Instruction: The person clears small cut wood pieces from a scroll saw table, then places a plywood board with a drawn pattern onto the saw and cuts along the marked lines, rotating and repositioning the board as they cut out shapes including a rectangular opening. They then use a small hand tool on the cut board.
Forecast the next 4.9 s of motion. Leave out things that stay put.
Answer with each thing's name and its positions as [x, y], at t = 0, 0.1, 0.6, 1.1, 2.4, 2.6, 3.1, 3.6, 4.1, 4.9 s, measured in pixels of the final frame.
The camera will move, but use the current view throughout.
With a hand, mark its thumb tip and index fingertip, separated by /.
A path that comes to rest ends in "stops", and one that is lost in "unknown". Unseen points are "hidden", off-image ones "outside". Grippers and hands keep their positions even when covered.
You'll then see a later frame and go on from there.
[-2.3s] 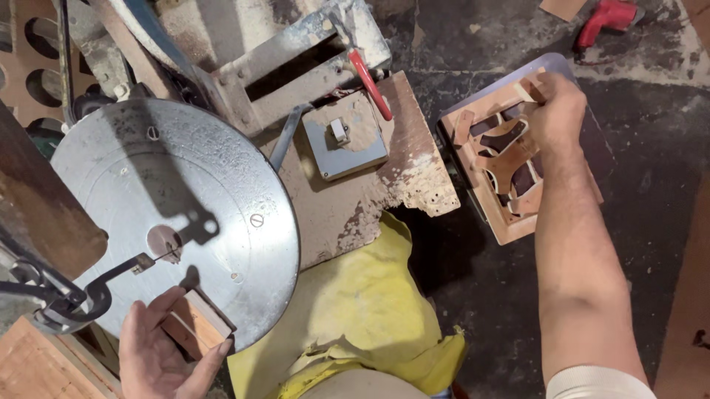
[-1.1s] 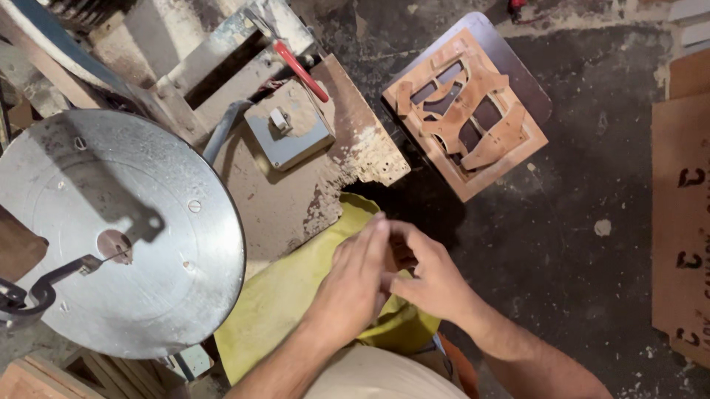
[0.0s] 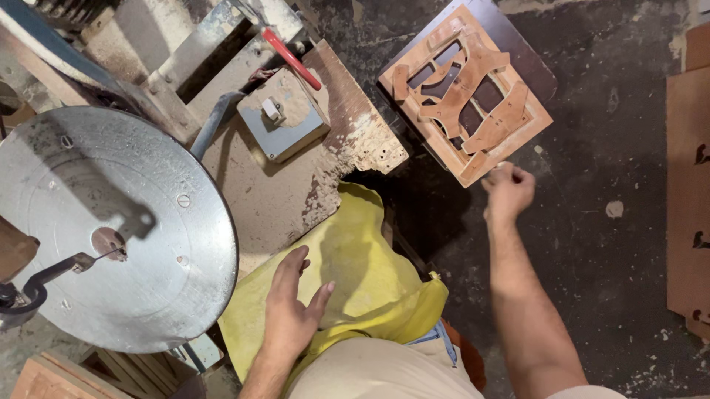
small rectangular wood piece: [507, 172] [525, 161] [525, 123] [526, 121] hidden hidden hidden hidden hidden hidden
scroll saw upper arm with blade clamp and tension lever: [9, 288] [9, 288] [9, 288] [9, 288] outside outside outside outside outside outside
dark metal saw flywheel: hidden hidden hidden hidden outside outside outside [12, 211] [1, 223] [1, 223]
left hand: [331, 286]/[305, 248] [329, 286]/[303, 249] [316, 293]/[292, 260] [298, 314]/[279, 286] [129, 291]/[84, 282] [158, 220]/[119, 209] outside outside [28, 263]/[5, 265] [101, 226]/[92, 226]
right hand: [499, 161]/[511, 160] [522, 145]/[530, 148] [525, 117]/[535, 108] [515, 162]/[524, 155] outside outside outside outside outside outside

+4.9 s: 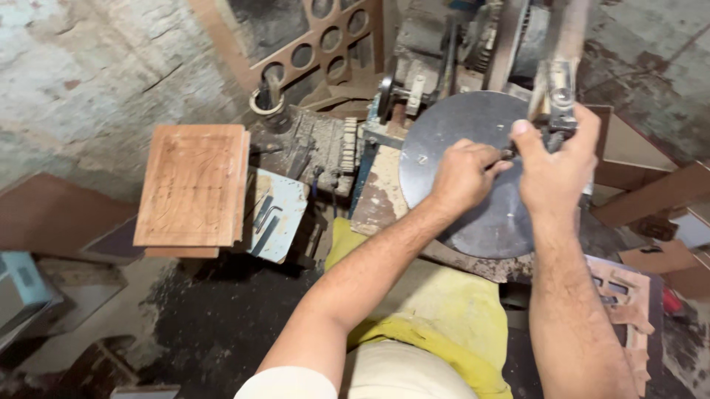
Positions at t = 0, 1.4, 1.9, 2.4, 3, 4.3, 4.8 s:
plywood board with drawn pattern and printed back: [193, 185] [192, 180] [176, 175] [279, 202] [255, 247] [346, 183] [340, 222]
left hand: [510, 168]/[500, 162] [232, 231]/[234, 232] [193, 201]/[193, 212] [253, 291]/[262, 272] [230, 333]/[240, 302] [286, 250]/[274, 247] [269, 249]/[258, 242]
right hand: [522, 125]/[558, 107] [529, 251]/[522, 253] [530, 230]/[526, 227] [260, 282]/[242, 242] [287, 199]/[290, 158] [377, 235]/[375, 221] [392, 274]/[383, 249]

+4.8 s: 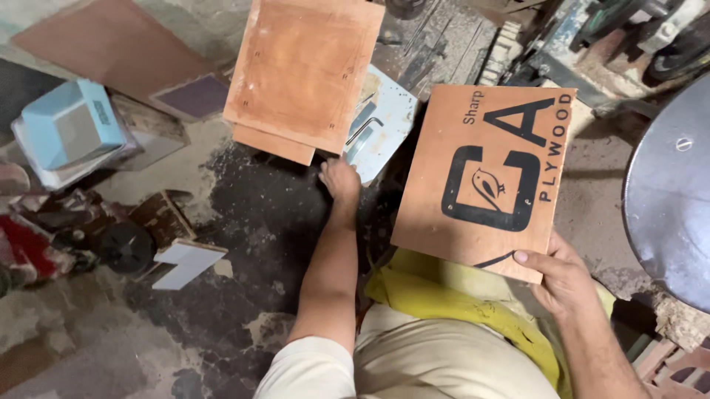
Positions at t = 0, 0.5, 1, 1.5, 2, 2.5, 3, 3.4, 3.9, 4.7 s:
plywood board with drawn pattern and printed back: [486, 177] [484, 182] [479, 173] [470, 167] [449, 171] [451, 172] [454, 173] [449, 179] [449, 183] [440, 184]
flat dark metal file: [362, 144] [359, 147] [452, 245] [429, 221] [406, 187] [382, 152] [357, 116] [368, 143] [376, 172] [466, 227]
left hand: [354, 163]/[344, 151] [353, 162]/[350, 152] [437, 247]/[443, 238] [425, 234]/[432, 228] [458, 250]/[463, 238] [420, 179]/[420, 175] [366, 163]/[369, 162] [367, 178]/[366, 184] [373, 214]/[371, 196] [407, 227]/[408, 214]
right hand: [520, 257]/[513, 221] [515, 263]/[507, 228] [513, 260]/[500, 218] [508, 265]/[496, 212] [502, 266]/[486, 218] [504, 270]/[488, 221] [507, 270]/[489, 220] [507, 269]/[490, 219] [502, 268]/[485, 222] [498, 272]/[480, 228]

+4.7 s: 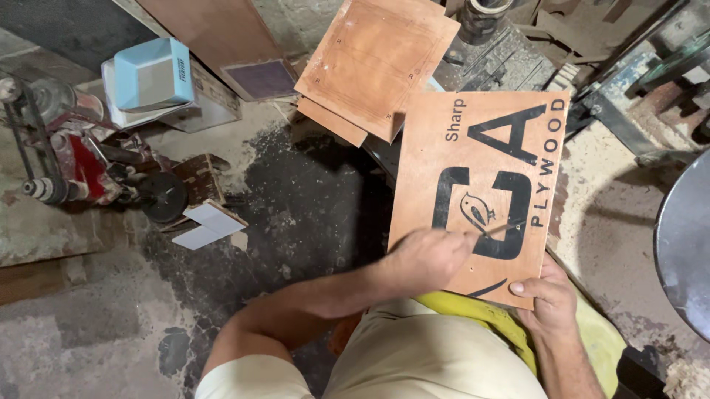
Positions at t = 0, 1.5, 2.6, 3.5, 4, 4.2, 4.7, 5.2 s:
plywood board with drawn pattern and printed back: [478, 194] [540, 207] [508, 168] [595, 232] [603, 247] [609, 259] [648, 275] [650, 247]
flat dark metal file: [499, 229] [418, 165] hidden [435, 154] stops
left hand: [441, 221]/[445, 210] [413, 172]/[411, 167] [422, 186]/[423, 155] [523, 252]/[525, 219] [528, 262]/[534, 228] [523, 268]/[532, 235] [538, 239]/[547, 225] [490, 210]/[535, 212]
right hand: [517, 286]/[508, 243] [554, 295]/[553, 252] [650, 268]/outside [695, 307]/[671, 286] [695, 328]/[674, 301] [689, 343]/[673, 313] outside [685, 370]/outside

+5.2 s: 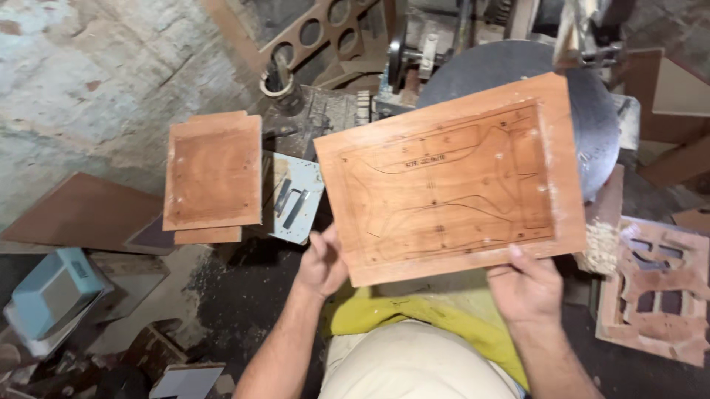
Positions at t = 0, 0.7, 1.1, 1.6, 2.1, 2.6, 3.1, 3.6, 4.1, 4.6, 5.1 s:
plywood board with drawn pattern and printed back: [453, 181] [430, 168] [443, 167] [446, 165] [447, 168] [435, 168] stops
scroll saw upper arm with blade clamp and tension lever: [586, 42] [586, 42] [586, 42] [586, 42] [586, 42] [586, 42] [586, 42] [592, 23] [593, 34] [593, 28] [579, 45]
left hand: [313, 231]/[357, 210] [336, 203]/[350, 188] [343, 196]/[357, 178] [346, 189]/[359, 170] [345, 190]/[360, 170] [347, 185]/[357, 169] [352, 180]/[332, 147] [553, 133]/[543, 87] [548, 122]/[547, 87] [546, 120]/[538, 111] [445, 155]/[426, 129]
right hand: [514, 250]/[527, 208] [581, 138]/[543, 126] [563, 139]/[535, 129] [559, 155]/[533, 128] [560, 155]/[531, 129] [552, 141]/[542, 129] [612, 76]/[618, 62] outside/[623, 7] [555, 127]/[571, 114] [580, 137]/[584, 114] outside/[600, 3]

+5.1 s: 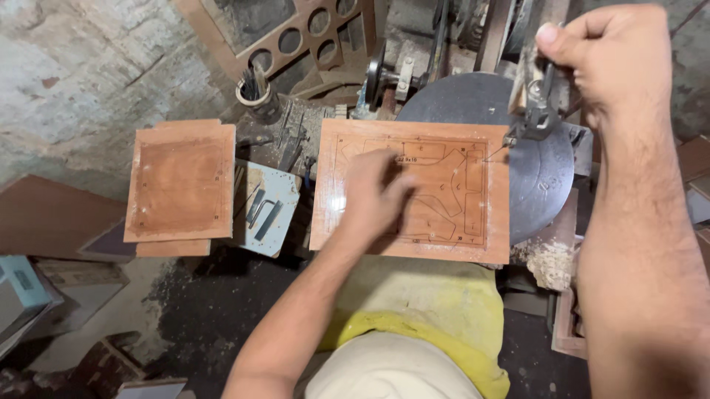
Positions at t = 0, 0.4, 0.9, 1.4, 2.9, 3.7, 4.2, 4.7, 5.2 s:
plywood board with drawn pattern and printed back: [412, 191] [411, 190] [410, 186] [408, 180] [408, 184] [407, 175] [410, 169] [409, 166] [409, 160]
scroll saw upper arm with blade clamp and tension lever: [535, 98] [534, 114] stops
left hand: [415, 180]/[397, 154] [340, 219]/[335, 209] [340, 207]/[336, 196] [337, 198]/[330, 186] [340, 203]/[333, 194] [342, 193]/[335, 183] [343, 186]/[336, 176] [344, 184]/[338, 176] [345, 178]/[338, 171]
right hand: [543, 38]/[555, 55] [579, 178]/[588, 163] [588, 171]/[606, 157] [506, 172]/[506, 154] [507, 174]/[505, 164] [507, 168]/[506, 156] [508, 165]/[505, 145] [507, 164]/[505, 150] [507, 155]/[506, 134]

